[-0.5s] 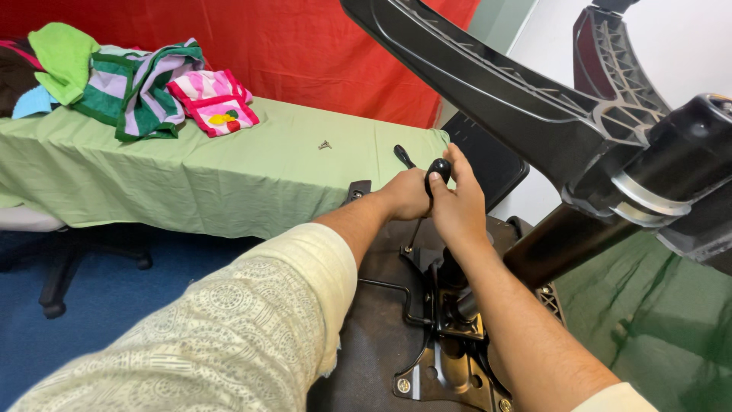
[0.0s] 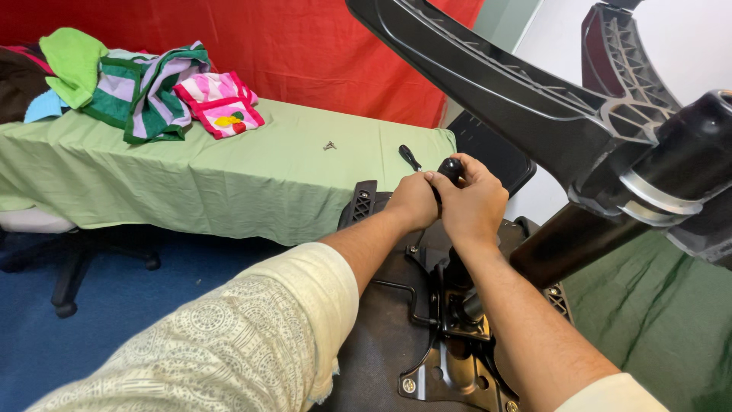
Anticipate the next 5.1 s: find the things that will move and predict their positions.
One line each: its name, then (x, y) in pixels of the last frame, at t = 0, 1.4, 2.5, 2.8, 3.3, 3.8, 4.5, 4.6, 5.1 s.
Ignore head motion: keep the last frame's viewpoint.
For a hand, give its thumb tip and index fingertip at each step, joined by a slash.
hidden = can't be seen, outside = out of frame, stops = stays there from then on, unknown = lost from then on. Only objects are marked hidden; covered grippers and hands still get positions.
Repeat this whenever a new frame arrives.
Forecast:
right hand: (432, 174)/(448, 163) (434, 174)/(445, 154) (434, 175)/(447, 152) (434, 172)/(446, 147) (432, 173)/(446, 152) (435, 174)/(457, 145) (426, 177)/(448, 161) (431, 177)/(449, 165) (428, 178)/(435, 161)

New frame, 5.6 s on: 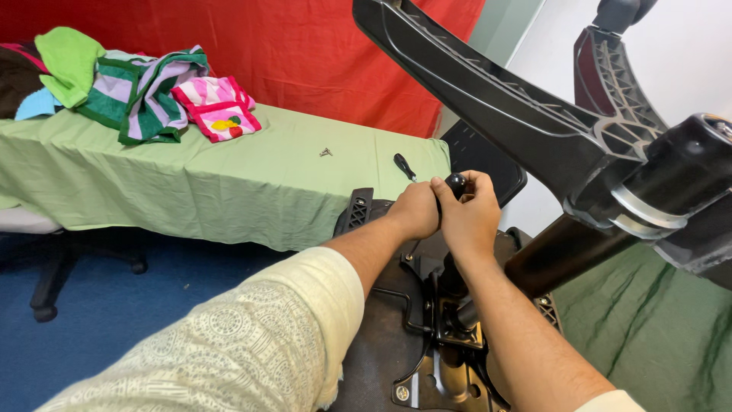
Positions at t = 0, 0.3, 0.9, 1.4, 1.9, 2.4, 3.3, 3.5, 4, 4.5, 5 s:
left hand: (443, 208)/(442, 203) (446, 211)/(448, 218) (445, 219)/(440, 206) (439, 230)/(432, 208) (438, 229)/(432, 208) (440, 222)/(435, 208) (436, 218)/(440, 216) (444, 223)/(441, 203) (439, 220)/(443, 212) (442, 219)/(440, 202) (440, 216)/(445, 214)
right hand: (438, 181)/(456, 181) (441, 189)/(451, 168) (436, 184)/(458, 183) (448, 184)/(454, 168) (447, 183)/(453, 169) (435, 187)/(449, 174) (435, 186)/(441, 169) (434, 184)/(453, 169) (440, 192)/(446, 171) (436, 184)/(453, 173) (434, 191)/(444, 169)

